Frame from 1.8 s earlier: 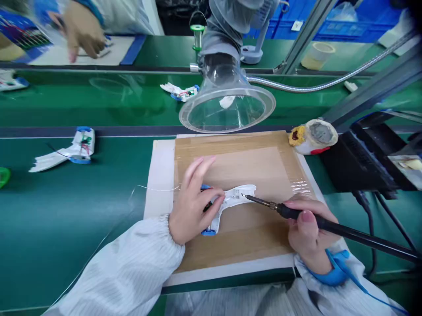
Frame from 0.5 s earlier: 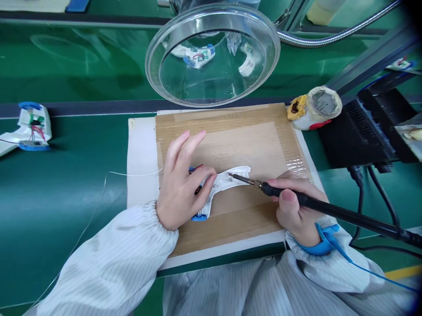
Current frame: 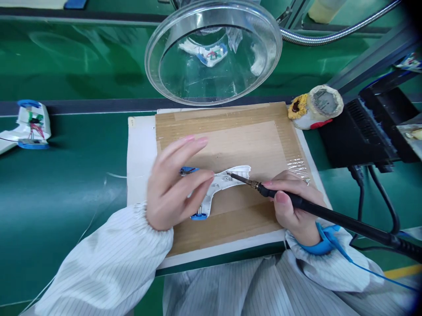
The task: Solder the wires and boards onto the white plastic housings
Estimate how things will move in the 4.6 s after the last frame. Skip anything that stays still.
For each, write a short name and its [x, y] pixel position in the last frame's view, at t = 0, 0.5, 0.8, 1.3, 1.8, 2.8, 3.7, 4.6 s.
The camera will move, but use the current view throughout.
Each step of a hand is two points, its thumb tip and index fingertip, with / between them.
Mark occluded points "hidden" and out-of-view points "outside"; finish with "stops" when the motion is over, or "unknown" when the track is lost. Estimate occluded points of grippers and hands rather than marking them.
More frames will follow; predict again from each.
black soldering iron: [290, 198] [265, 187] [265, 188] [302, 200] [294, 200] [265, 188] [290, 178] [283, 190]
white housing with circuit boards: [212, 185] [211, 184] [215, 182] [218, 181] stops
thin silver solder wire: [104, 183] [40, 161] stops
left hand: [199, 170]/[208, 171] [204, 180]/[218, 178] [212, 178]/[219, 182] [216, 177]/[219, 181] [216, 177]/[220, 180] [217, 173]/[221, 179] [218, 174]/[219, 180] [214, 180]/[219, 184]
right hand: [273, 189]/[260, 188] [243, 182]/[239, 166] [243, 181]/[237, 166] [291, 196]/[275, 189] [277, 195]/[264, 190] [246, 183]/[239, 170] [271, 180]/[266, 164] [245, 190]/[267, 170]

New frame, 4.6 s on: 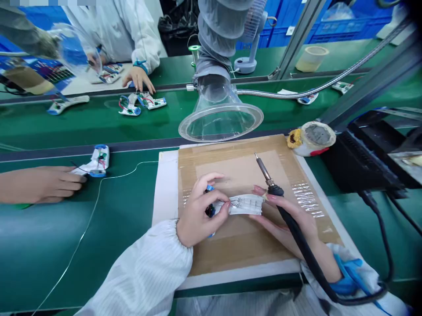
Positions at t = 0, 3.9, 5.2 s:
black soldering iron: [285, 213] hidden [278, 223]
white housing with circuit boards: [229, 205] [319, 179] [219, 210]
left hand: [226, 202]/[230, 206] [307, 181]/[294, 165] [193, 196]/[200, 191]

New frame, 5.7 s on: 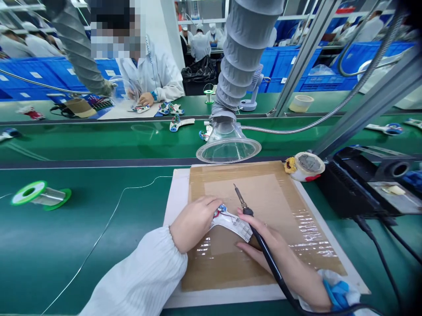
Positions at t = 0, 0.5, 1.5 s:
left hand: [214, 208]/[225, 203] [216, 210]/[221, 206] [216, 211]/[220, 212]

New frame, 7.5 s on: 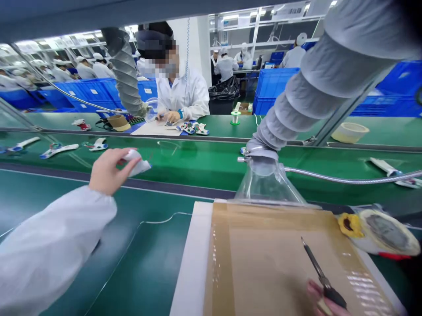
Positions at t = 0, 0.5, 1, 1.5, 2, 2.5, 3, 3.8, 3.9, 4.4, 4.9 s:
black soldering iron: hidden outside outside outside outside [346, 313] outside outside outside outside outside
white housing with circuit boards: [136, 163] [278, 314] outside [269, 310] [269, 303] [269, 307] outside outside outside [273, 307] [272, 306]
thin silver solder wire: [138, 226] [138, 226] [138, 226] [133, 235] [152, 240] [158, 260] [180, 271] [175, 256] [174, 254] [164, 260] [169, 256]
left hand: [138, 156]/[133, 156] outside [258, 239]/[254, 244] [209, 218]/[211, 216] [214, 228]/[217, 226] [244, 268]/[250, 258] [263, 296]/[264, 283] [262, 300]/[265, 288] [247, 276]/[254, 265] [271, 294]/[273, 297] [272, 294]/[273, 299]

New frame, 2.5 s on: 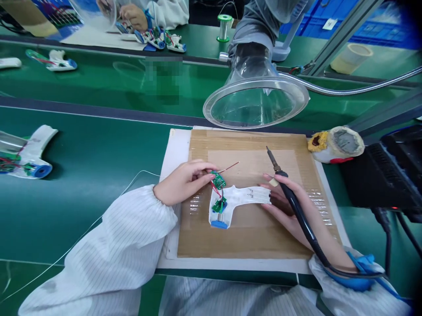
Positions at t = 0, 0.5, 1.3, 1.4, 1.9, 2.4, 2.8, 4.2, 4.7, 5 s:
black soldering iron: [289, 193] [328, 200] [331, 202] [309, 197] [341, 217] [316, 226] [312, 228] hidden hidden [301, 194]
white housing with circuit boards: [232, 198] [247, 211] [243, 211] [235, 203] [235, 196] [235, 197] [235, 197] [229, 197] stops
white housing with circuit boards: [57, 61] [57, 61] [57, 61] [57, 61] [57, 61] [57, 61] [57, 61] [57, 61] [133, 80] [151, 84]
thin silver solder wire: [131, 182] [153, 184] [145, 174] [144, 172] [132, 176] [137, 174] [137, 175] hidden hidden [138, 170]
left hand: [214, 176]/[221, 171] [227, 181]/[229, 177] [225, 184]/[230, 180] [214, 173]/[223, 167] [236, 187]/[237, 190] [236, 189]/[236, 192] [236, 188]/[236, 191] [169, 151]/[169, 145] unknown
right hand: [264, 203]/[270, 179] [290, 217]/[311, 184] [284, 216]/[309, 184] [272, 209]/[289, 180] [345, 216]/[314, 198] [296, 215]/[284, 210] [292, 215]/[280, 214] unknown

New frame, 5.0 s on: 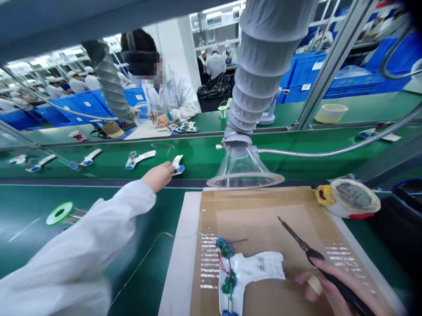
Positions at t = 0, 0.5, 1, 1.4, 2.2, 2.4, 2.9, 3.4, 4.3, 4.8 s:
black soldering iron: [326, 270] [302, 288] [306, 292] outside [328, 289] [305, 285] [305, 284] [341, 311] [317, 289] [296, 285]
white housing with circuit boards: [244, 271] [244, 271] [252, 265] [254, 265] [255, 265] [255, 266] [255, 265] [255, 264] [253, 266] [196, 168]
white housing with circuit boards: [177, 166] [155, 213] stops
left hand: [182, 184]/[179, 173] [250, 246]/[255, 251] [250, 261]/[252, 267] [253, 261]/[256, 266] [253, 261]/[257, 266] [254, 261]/[257, 266] [255, 258]/[257, 265] [255, 258]/[256, 265] [252, 261]/[254, 251] [179, 164]/[177, 168]
right hand: [315, 278]/[307, 260] [282, 273]/[272, 254] [285, 276]/[275, 258] [329, 309]/[308, 292] [308, 281]/[298, 259] [284, 274]/[276, 256] [282, 275]/[273, 254] [322, 293]/[305, 283] [283, 285]/[282, 257] [281, 300]/[274, 272]

